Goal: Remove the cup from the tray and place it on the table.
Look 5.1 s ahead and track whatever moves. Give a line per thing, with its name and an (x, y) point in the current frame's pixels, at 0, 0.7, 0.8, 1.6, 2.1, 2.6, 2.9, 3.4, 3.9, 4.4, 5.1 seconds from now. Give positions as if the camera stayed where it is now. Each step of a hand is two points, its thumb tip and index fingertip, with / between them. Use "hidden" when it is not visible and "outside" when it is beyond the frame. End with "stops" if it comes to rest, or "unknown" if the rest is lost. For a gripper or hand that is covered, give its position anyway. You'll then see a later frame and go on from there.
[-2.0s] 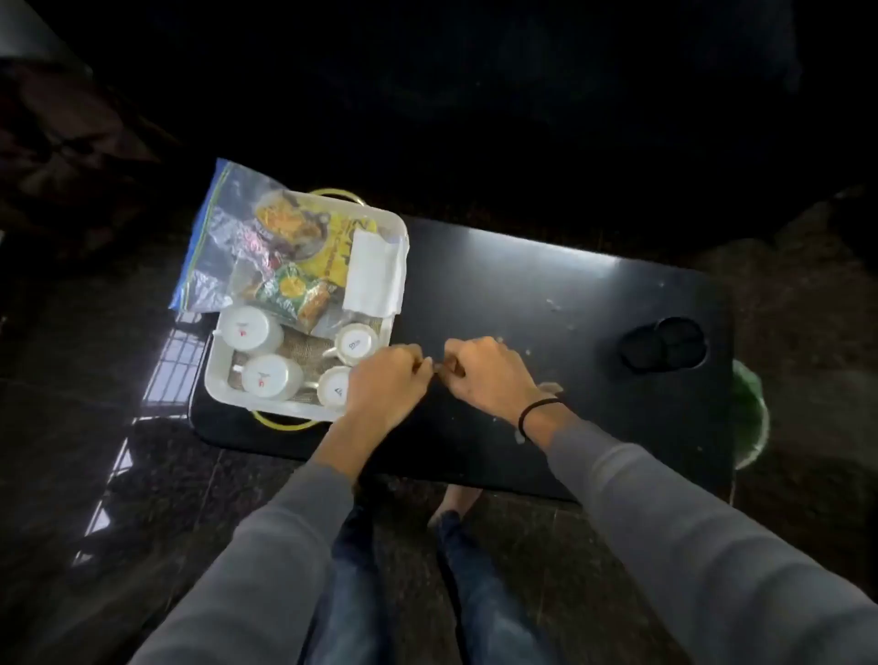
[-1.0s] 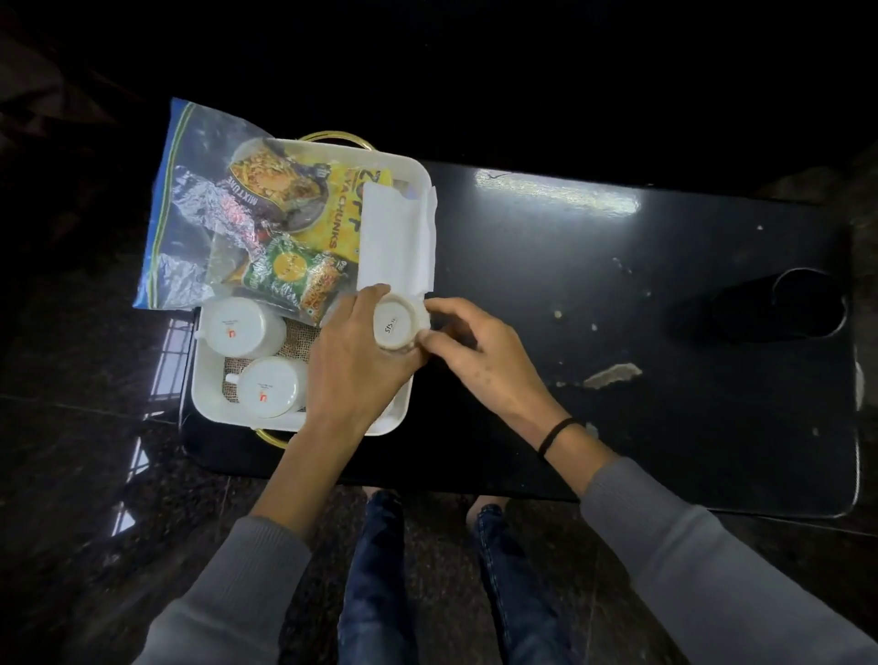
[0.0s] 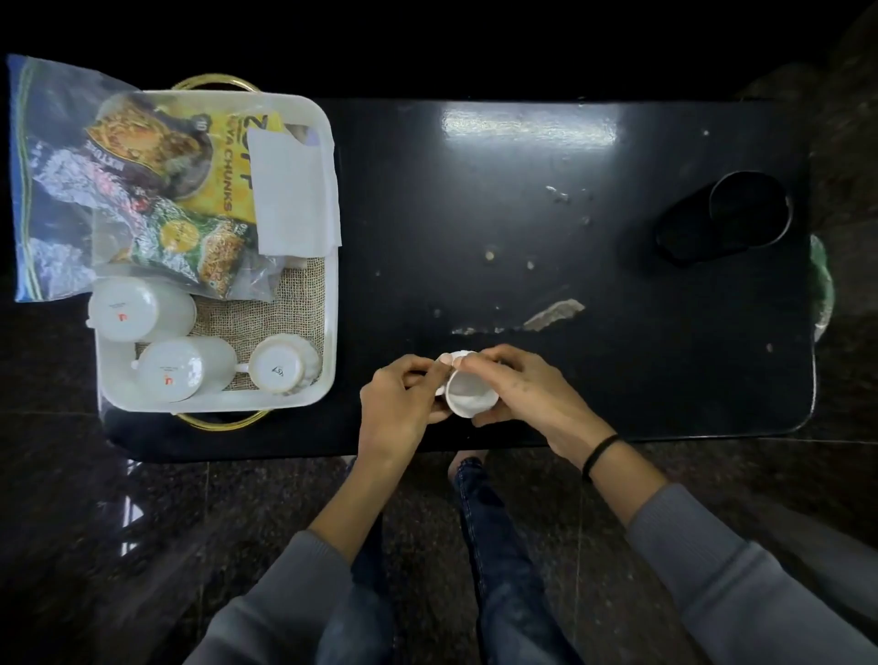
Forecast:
small patterned white teacup: (283, 365) (283, 365) (283, 365) (280, 362) (343, 293) (568, 308) (579, 372) (561, 384) stops
left hand: (445, 358)/(444, 370) (410, 350)/(415, 354) (385, 343)/(387, 337) (306, 390)/(290, 326) (364, 297)/(346, 272) (547, 344)/(522, 298) (486, 418)/(485, 329) (476, 410)/(475, 338) (485, 407)/(477, 328) (396, 371)/(379, 299) (200, 393)/(166, 345)
right hand: (458, 360)/(464, 365) (442, 341)/(485, 362) (433, 332)/(472, 335) (313, 343)/(304, 321) (380, 268)/(381, 250) (565, 311)/(573, 277) (559, 400)/(573, 341) (548, 414)/(558, 360) (522, 417)/(538, 347) (400, 350)/(409, 325) (184, 376)/(179, 329)

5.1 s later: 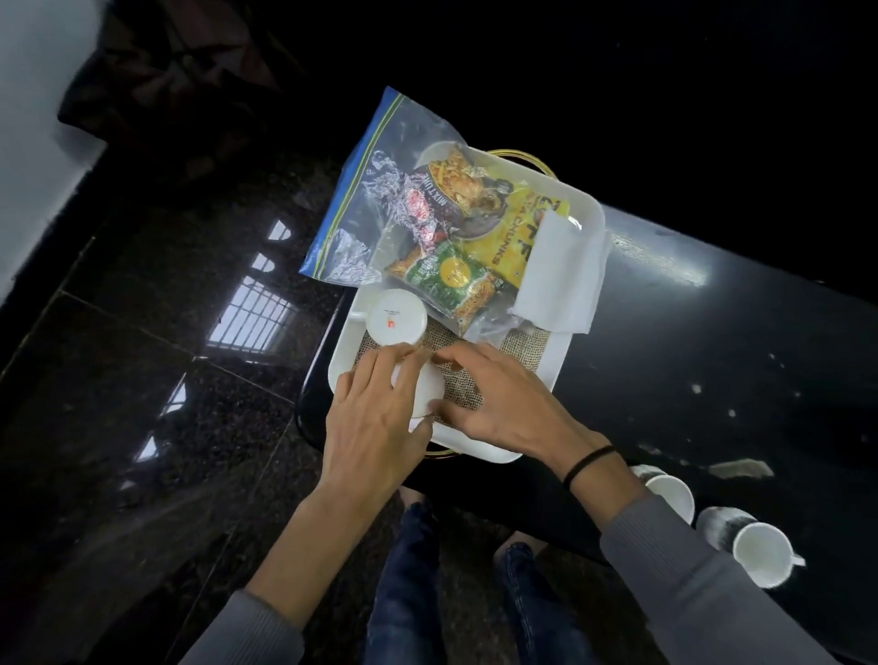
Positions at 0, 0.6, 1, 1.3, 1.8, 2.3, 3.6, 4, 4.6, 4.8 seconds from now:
plain white mug: (420, 388) (437, 390) (546, 368) (656, 375) (699, 418) (682, 409) (684, 419) stops
plain white mug: (395, 318) (395, 318) (395, 318) (395, 318) (395, 318) (395, 318) (395, 318) (407, 320) (438, 351) (476, 367)
left hand: (428, 418)/(417, 364) (451, 421)/(426, 357) (581, 375)/(536, 328) (654, 410)/(635, 350) (703, 409)/(693, 387) (688, 396)/(681, 383) (548, 324)/(540, 319) (421, 351)/(398, 301) (466, 369)/(430, 315) (514, 388)/(470, 332)
right hand: (430, 400)/(431, 353) (447, 428)/(441, 347) (540, 401)/(547, 340) (678, 363)/(650, 357) (728, 368)/(675, 399) (728, 374)/(676, 395) (559, 324)/(562, 341) (431, 321)/(437, 322) (459, 346)/(466, 343) (505, 352)/(513, 347)

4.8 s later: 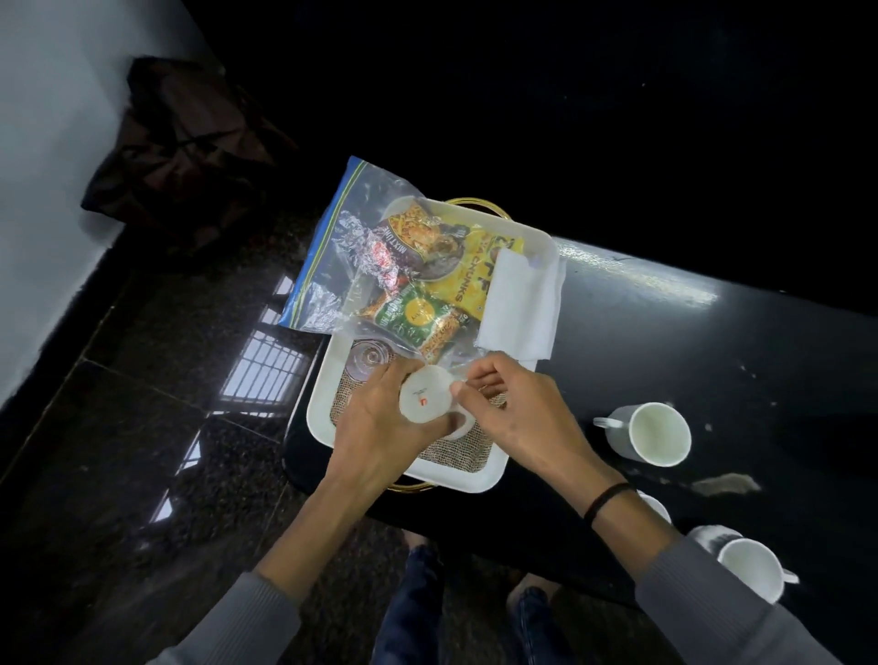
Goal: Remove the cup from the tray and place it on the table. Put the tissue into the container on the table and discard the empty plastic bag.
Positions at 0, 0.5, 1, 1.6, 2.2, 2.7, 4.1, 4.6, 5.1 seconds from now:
plain white mug: (432, 398) (650, 392) (800, 439) (752, 459) (728, 469) stops
white paper tissue: (521, 304) (521, 304) (521, 304) (521, 304) (521, 304) (521, 304) (507, 315) (575, 352) (689, 378)
left hand: (466, 414)/(426, 365) (659, 375)/(643, 388) (761, 410)/(740, 380) (667, 413)/(654, 361) (647, 431)/(638, 391) (667, 407)/(641, 377) (502, 314)/(485, 319) (551, 313)/(562, 317) (660, 362)/(658, 352)
right hand: (454, 381)/(465, 376) (683, 388)/(672, 358) (792, 464)/(824, 404) (745, 492)/(760, 422) (720, 498)/(731, 426) (709, 438)/(715, 399) (523, 306)/(525, 294) (599, 324)/(579, 317) (725, 369)/(709, 365)

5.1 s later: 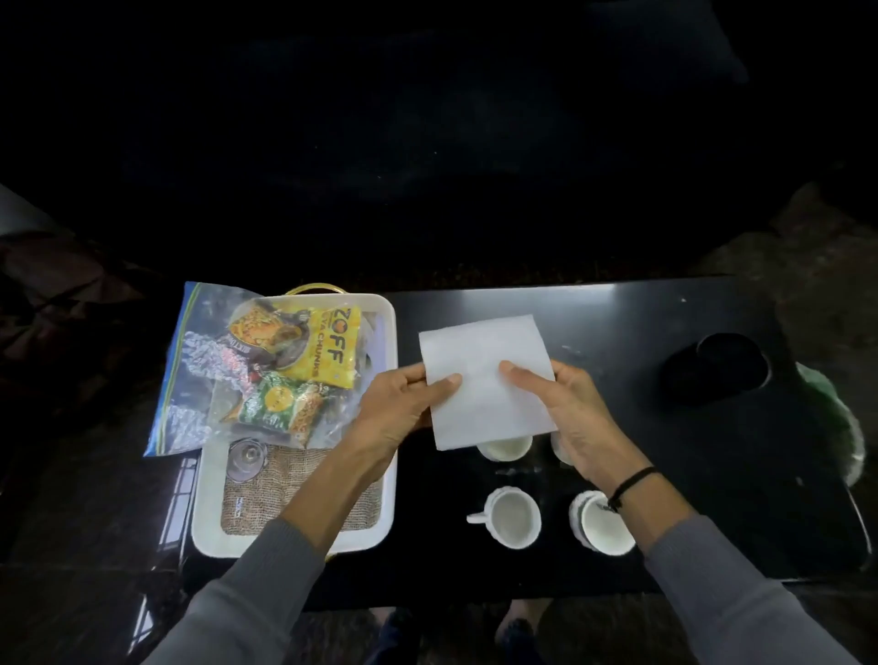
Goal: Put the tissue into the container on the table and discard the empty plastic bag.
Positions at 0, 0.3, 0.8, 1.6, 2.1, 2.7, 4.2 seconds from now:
white paper tissue: (487, 381) (530, 372) (636, 369) (720, 366) (706, 364) (694, 348) (736, 358)
left hand: (457, 377)/(460, 369) (517, 376)/(509, 359) (621, 362)/(621, 354) (689, 358)/(697, 363) (699, 365)/(713, 368) (707, 364)/(722, 368) (301, 400)/(298, 391)
right hand: (503, 366)/(498, 366) (560, 368)/(552, 361) (688, 378)/(683, 358) (826, 352)/(790, 348) (799, 347)/(771, 338) (774, 346)/(775, 339) (304, 393)/(308, 389)

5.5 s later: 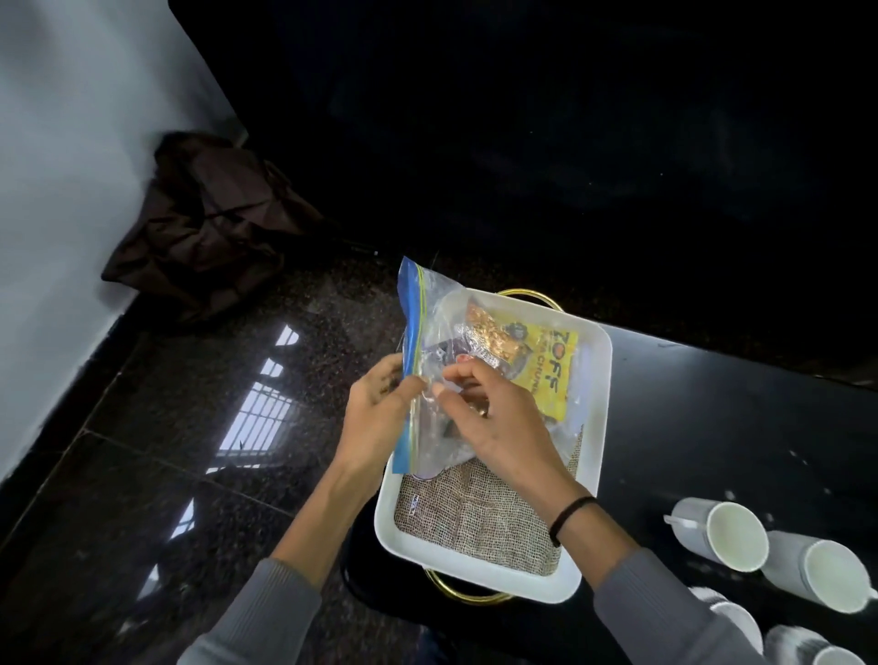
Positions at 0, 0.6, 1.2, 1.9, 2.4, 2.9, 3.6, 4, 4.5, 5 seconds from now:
clear zip bag with blue seal: (466, 373) (488, 404) (501, 388) (568, 439) (587, 448) (552, 433) (534, 439) (535, 438) (496, 436) (482, 485)
dark red and orange snack packet: (480, 343) (501, 368) (518, 388) (579, 436) (563, 475) (530, 465) (497, 473) (513, 484) (627, 440) (732, 361)
green snack packet: hidden hidden (528, 439) hidden hidden (520, 363) (484, 360) (488, 363) (442, 374) (447, 416)
yellow soya chunks packet: (540, 365) (547, 372) (551, 348) (525, 417) (500, 482) (485, 506) (465, 514) (450, 511) (439, 474) (420, 511)
left hand: (421, 378)/(432, 364) (484, 389)/(478, 400) (451, 419)/(425, 417) (546, 376)/(528, 371) (556, 406)/(571, 457) (462, 383)/(504, 431) (447, 392)/(460, 410) (464, 391)/(469, 403) (421, 391)/(419, 401) (427, 423)/(426, 427)
right hand: (437, 386)/(441, 378) (475, 417)/(479, 402) (588, 389)/(582, 380) (636, 373)/(637, 419) (647, 382)/(612, 416) (780, 316)/(744, 404) (575, 434)/(567, 445) (517, 465)/(506, 443) (628, 418)/(642, 433) (694, 353)/(728, 366)

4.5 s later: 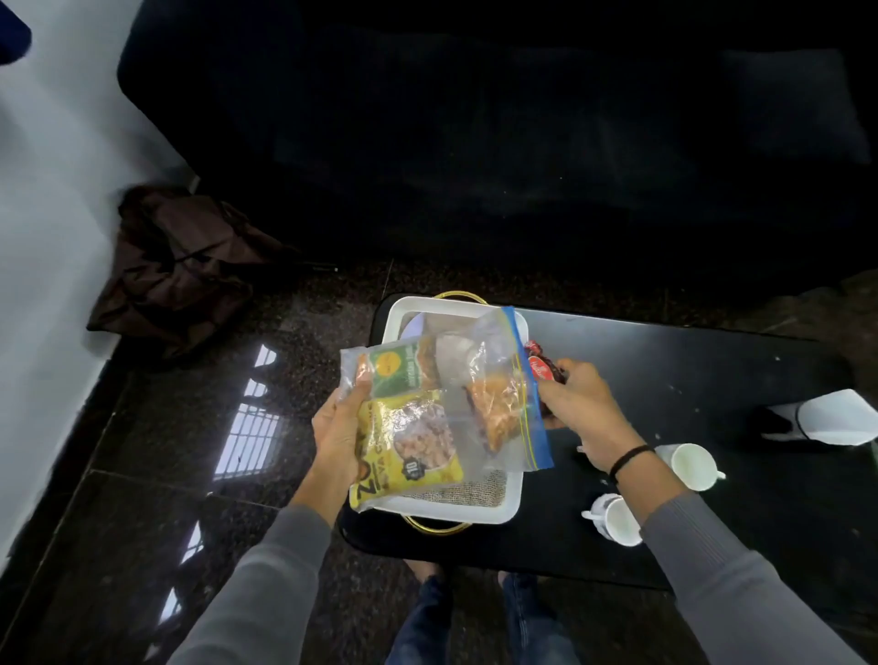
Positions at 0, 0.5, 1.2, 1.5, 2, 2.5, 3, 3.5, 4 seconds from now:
clear zip bag with blue seal: (446, 409) (443, 446) (446, 452) (450, 447) (457, 432) (476, 434) (478, 434) (468, 436) (447, 424)
dark red and orange snack packet: (508, 391) (561, 329) (459, 337) (463, 338) (471, 333) stops
green snack packet: (395, 367) (407, 398) (416, 399) (419, 396) (415, 387) (447, 384) (454, 383) (500, 382) (566, 397)
yellow soya chunks packet: (406, 446) (399, 473) (403, 469) (408, 467) (413, 462) (430, 461) (436, 460) (422, 459) (404, 461)
left hand: (376, 382)/(376, 389) (386, 404)/(385, 408) (392, 406)/(394, 405) (395, 405)/(395, 405) (392, 400)/(396, 405) (416, 394)/(419, 396) (417, 389)/(423, 391) (408, 382)/(412, 392) (367, 390)/(380, 403)
right hand: (519, 378)/(530, 386) (555, 326)/(580, 332) (478, 339)/(477, 340) (496, 343)/(497, 346) (529, 387)/(519, 385) (460, 379)/(459, 375) (459, 386)/(457, 374) (489, 386)/(492, 371) (561, 399)/(564, 388)

